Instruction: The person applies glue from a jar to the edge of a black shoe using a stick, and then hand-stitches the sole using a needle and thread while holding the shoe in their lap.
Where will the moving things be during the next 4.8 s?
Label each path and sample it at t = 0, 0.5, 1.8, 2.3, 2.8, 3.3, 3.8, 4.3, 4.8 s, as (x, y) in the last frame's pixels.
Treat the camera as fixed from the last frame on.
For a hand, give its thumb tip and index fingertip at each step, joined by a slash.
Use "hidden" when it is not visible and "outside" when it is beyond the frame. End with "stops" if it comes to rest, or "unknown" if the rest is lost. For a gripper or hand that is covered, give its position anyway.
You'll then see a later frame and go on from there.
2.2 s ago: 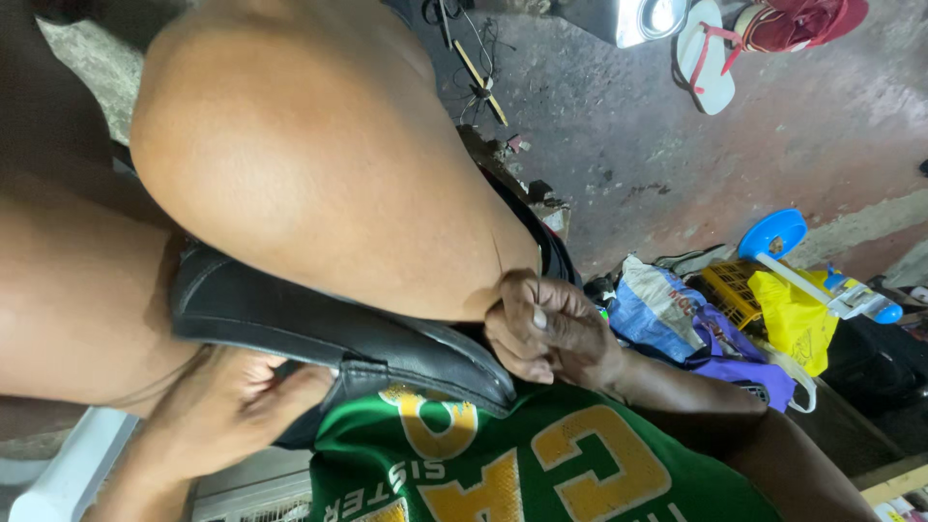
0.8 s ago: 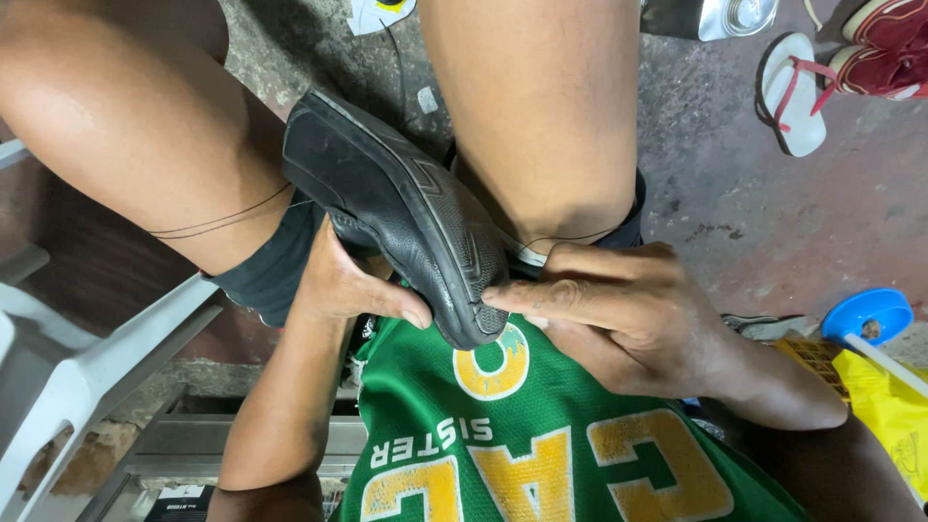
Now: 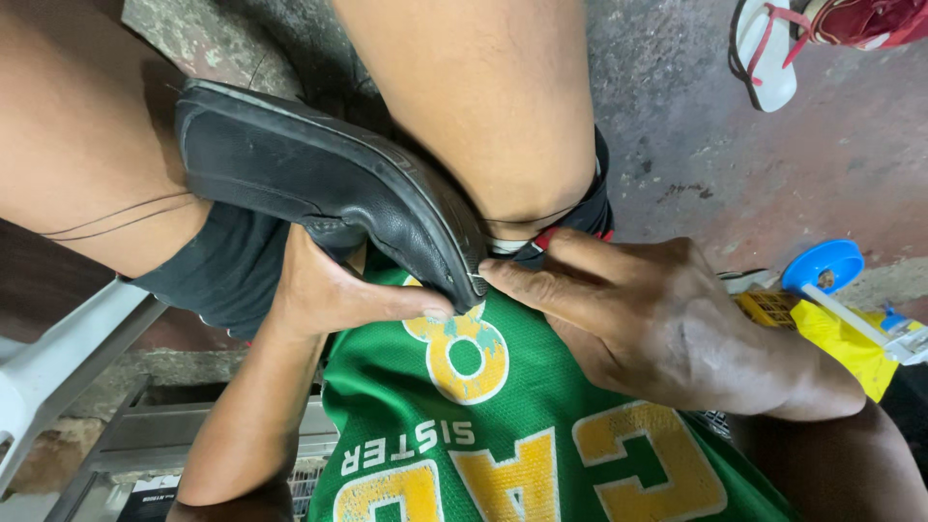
wooden-handled stitching awl: (525, 245) (516, 249) (517, 257) (519, 255) (519, 249) (537, 246) (567, 200) (568, 192) (563, 209)
left hand: (443, 306)/(419, 224) (449, 297)/(428, 226) (443, 284)/(420, 220) (450, 286)/(428, 228) (475, 283)/(445, 229) (403, 278)/(399, 232) (127, 307)/(103, 297) (296, 265)/(264, 211) (431, 242)/(435, 218)
right hand: (555, 317)/(501, 269) (525, 268)/(491, 258) (526, 253)/(500, 240) (539, 257)/(504, 239) (544, 272)/(517, 248) (539, 245)/(539, 237) (545, 215)/(540, 208) (542, 211)/(539, 201) (531, 224)/(535, 219)

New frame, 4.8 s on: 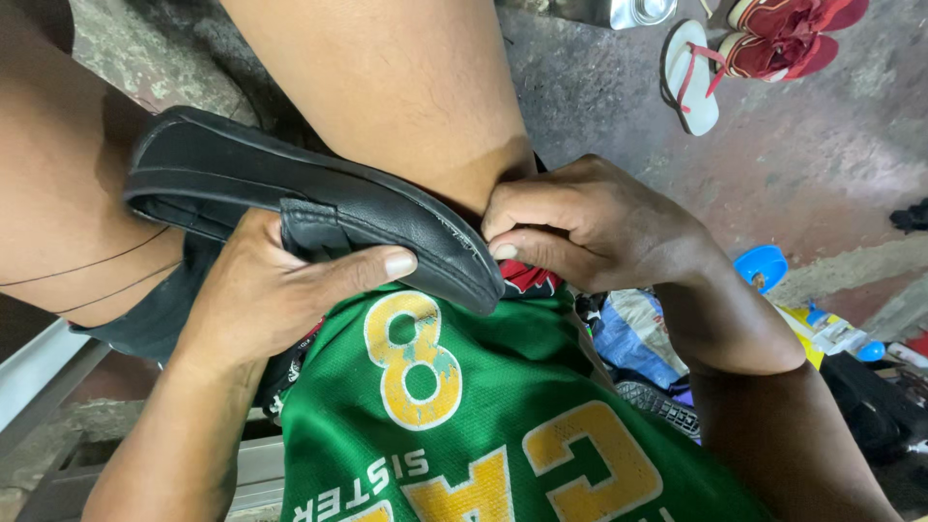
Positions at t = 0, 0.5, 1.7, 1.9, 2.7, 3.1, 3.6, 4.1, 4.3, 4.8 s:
wooden-handled stitching awl: (525, 232) (516, 241) (475, 302) (477, 290) (473, 279) (467, 283) (474, 301) stops
left hand: (401, 265)/(404, 242) (403, 269)/(405, 245) (435, 351)/(410, 342) (432, 336)/(406, 336) (432, 331)/(412, 330) (434, 334)/(421, 324) (432, 328)/(433, 314) (434, 328)/(428, 314) (426, 329)/(428, 315) (425, 330)/(424, 318)
right hand: (496, 247)/(499, 242) (493, 255)/(514, 246) (441, 353)/(427, 265) (481, 306)/(439, 271) (489, 312)/(453, 289) (480, 298)/(453, 289) (476, 296)/(461, 293) (484, 299)/(457, 289) (489, 295)/(452, 289) (485, 303)/(450, 293)

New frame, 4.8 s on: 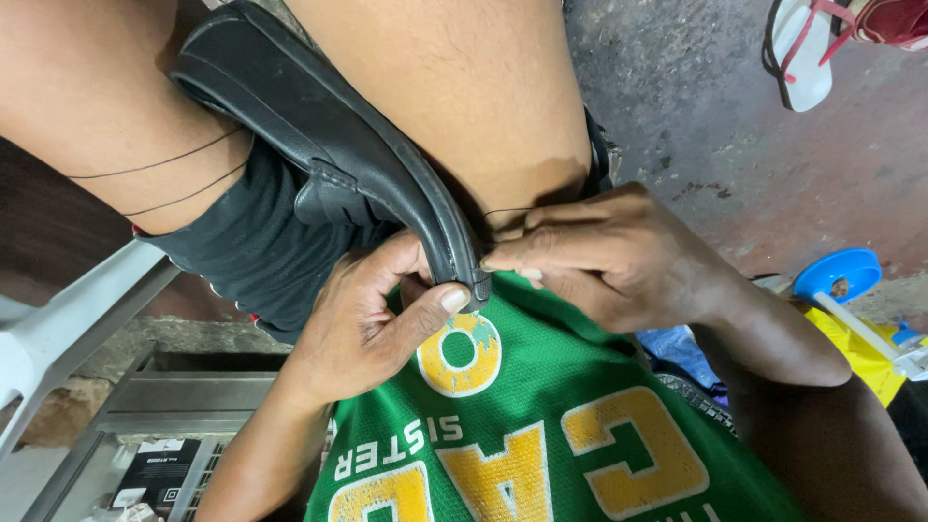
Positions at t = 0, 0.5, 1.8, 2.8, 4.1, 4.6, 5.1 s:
wooden-handled stitching awl: (516, 267) (523, 259) (514, 251) (507, 244) (545, 235) (535, 253) (529, 246)
left hand: (462, 294)/(461, 282) (460, 293)/(464, 280) (455, 286)/(464, 277) (454, 280)/(466, 265) (370, 310)/(376, 195) (472, 279)/(475, 241) (485, 263)/(480, 233)
right hand: (528, 273)/(492, 257) (515, 264)/(498, 260) (488, 266)/(489, 257) (485, 255)/(485, 245) (543, 237)/(529, 233) (559, 261)/(530, 244) (569, 269)/(539, 245)

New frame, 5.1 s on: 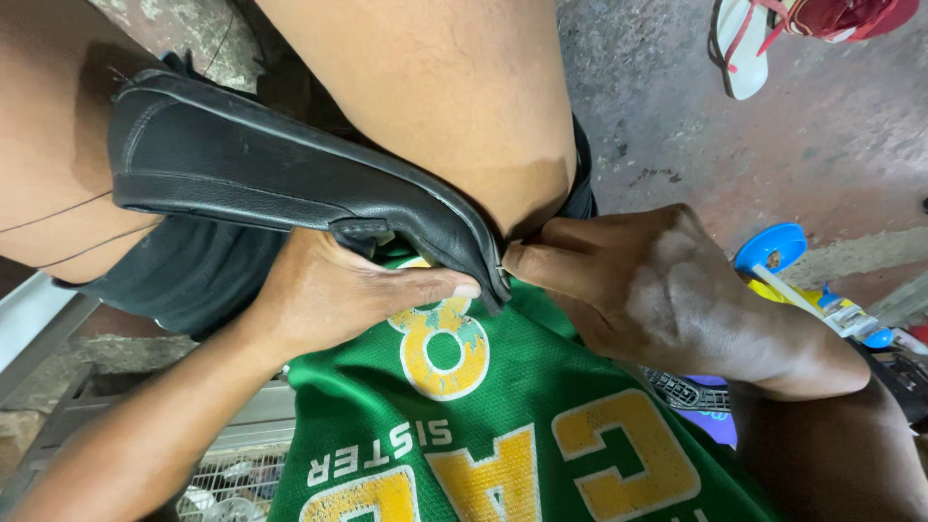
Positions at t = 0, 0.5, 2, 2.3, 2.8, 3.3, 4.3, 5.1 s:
black leather loafer: (312, 177) (311, 181) (322, 221) (322, 221) (265, 189) (271, 182) (347, 198) (350, 206)
wooden-handled stitching awl: (510, 267) (506, 271) (584, 287) hidden hidden hidden (567, 279) (550, 269)
black sewing thread: (61, 212) (61, 212) (81, 209) outside (38, 214) (5, 221) (75, 207) (80, 196)
left hand: (466, 288)/(459, 255) (477, 285)/(460, 258) (174, 243)/(170, 235) (138, 253)/(99, 241) (62, 290)/(36, 302) (265, 307)/(247, 303) (380, 260)/(386, 233) (410, 269)/(432, 246)
right hand: (551, 288)/(521, 265) (538, 297)/(533, 271) outside (451, 412)/(369, 394) (380, 305)/(336, 277) (382, 302)/(346, 273) (554, 285)/(537, 269) (586, 310)/(545, 258)

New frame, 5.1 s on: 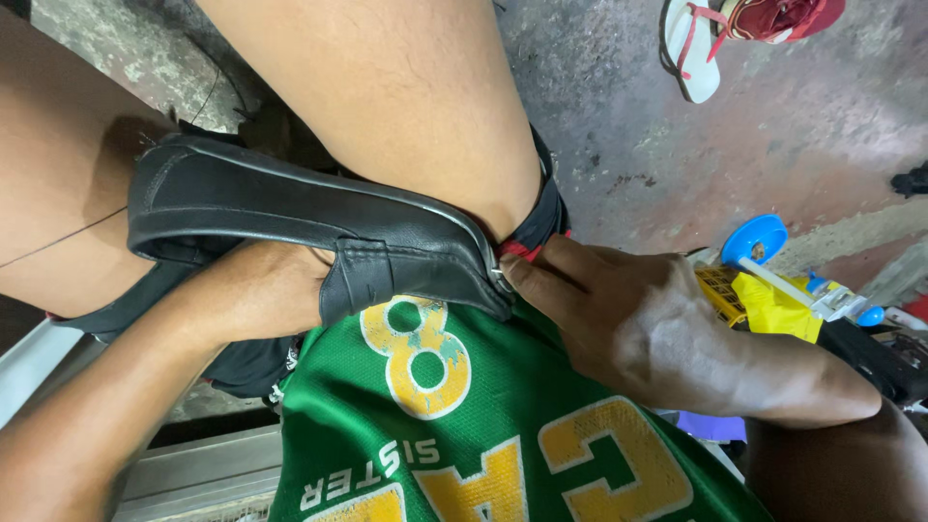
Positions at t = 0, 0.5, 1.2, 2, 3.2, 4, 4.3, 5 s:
black leather loafer: (326, 226) (332, 222) (321, 219) (330, 218) (335, 217) (347, 201) (359, 205) (346, 208)
wooden-handled stitching awl: (513, 267) (514, 262) (506, 261) (527, 264) (552, 267) (550, 287) (578, 273) (666, 250)
black sewing thread: (65, 236) (67, 227) (69, 220) (76, 217) (65, 229) (98, 220) (96, 216) (551, 314)
left hand: (390, 281)/(410, 258) (391, 282)/(407, 255) (399, 274)/(406, 243) (376, 274)/(389, 241) (531, 300)/(516, 268) (504, 273)/(501, 259) (503, 299)/(519, 237) (510, 340)/(567, 237)
right hand: (559, 305)/(514, 258) (564, 294)/(518, 259) (544, 277)/(518, 255) (518, 284)/(552, 255) (542, 286)/(584, 247) (493, 350)/(537, 290) (524, 332)/(549, 300) (589, 291)/(585, 280)

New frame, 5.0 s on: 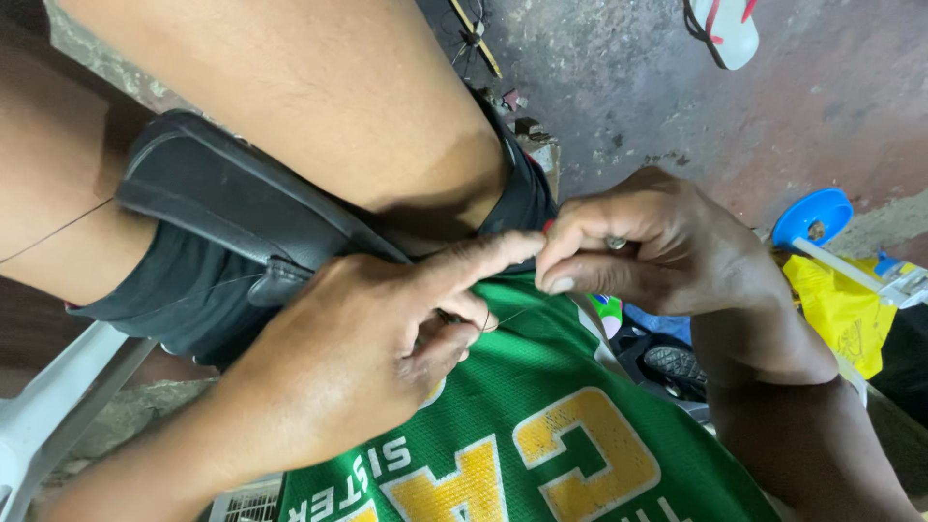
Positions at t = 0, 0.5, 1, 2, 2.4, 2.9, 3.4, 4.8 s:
black leather loafer: (276, 218) (264, 223) (245, 223) (297, 230) (298, 230) (292, 233) (302, 244) (300, 236)
wooden-handled stitching awl: (615, 242) (502, 276) (504, 280) (508, 288) (500, 250) (497, 257) (501, 256) (485, 268)
black sewing thread: (515, 312) (451, 295) (493, 326) (51, 243) (142, 342) (207, 311) (86, 244) (34, 205)
left hand: (469, 340)/(522, 232) (485, 345)/(489, 183) (469, 339)/(458, 165) (232, 282)/(197, 257) (93, 331)/(148, 340) (160, 303)/(114, 330) outside (277, 256)/(264, 276)
right hand: (559, 286)/(555, 275) (467, 275)/(466, 261) (788, 6)/(782, 8) (468, 365)/(452, 243) (451, 314)/(435, 213) (452, 308)/(439, 227) (463, 310)/(443, 220) (469, 355)/(429, 233)

